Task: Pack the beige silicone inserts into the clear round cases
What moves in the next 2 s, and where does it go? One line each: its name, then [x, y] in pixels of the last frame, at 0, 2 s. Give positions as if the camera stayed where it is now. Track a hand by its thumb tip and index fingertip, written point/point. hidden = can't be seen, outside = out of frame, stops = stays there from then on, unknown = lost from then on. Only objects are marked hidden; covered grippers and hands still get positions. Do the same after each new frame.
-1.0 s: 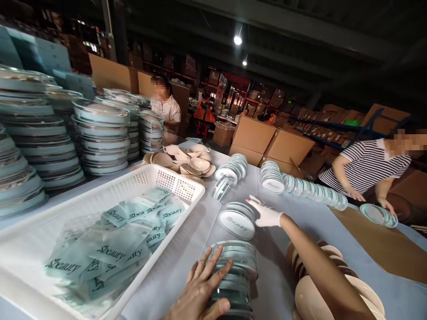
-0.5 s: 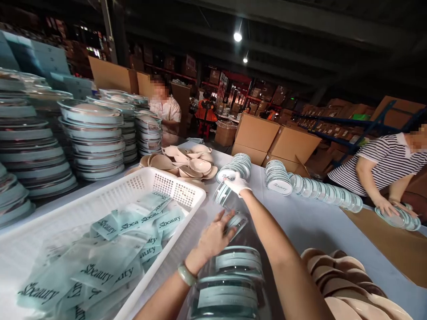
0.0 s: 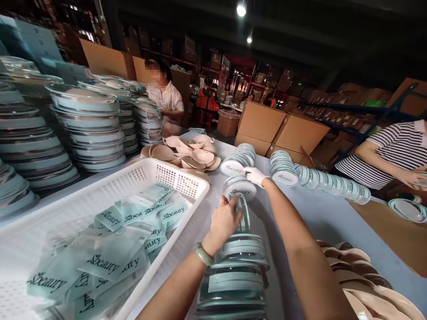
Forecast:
left hand: [237, 210]/[235, 196] [247, 223]/[245, 201]

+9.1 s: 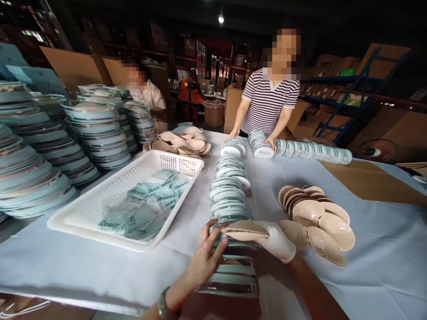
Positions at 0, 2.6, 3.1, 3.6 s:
beige silicone insert: [294, 234] [223, 288] [245, 206] hidden
left hand: [224, 236]/[226, 223] [227, 277]/[229, 238] [230, 213]/[229, 205] [229, 226]/[226, 211]
right hand: [248, 229]/[246, 229] [248, 310]/[243, 267] [253, 206]/[251, 201] [246, 236]/[242, 230]

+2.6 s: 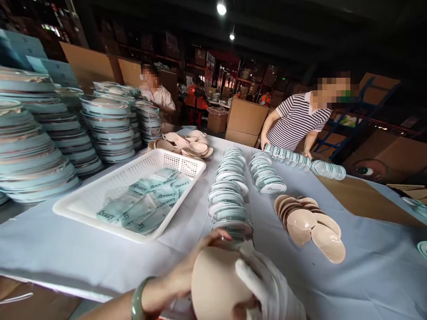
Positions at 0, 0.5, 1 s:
beige silicone insert: [219, 281] [242, 209] hidden
left hand: [226, 267]/[228, 235] [228, 215]/[227, 208] [226, 228]/[223, 213]
right hand: [242, 301]/[239, 262] [250, 210]/[248, 206] [241, 239]/[237, 233]

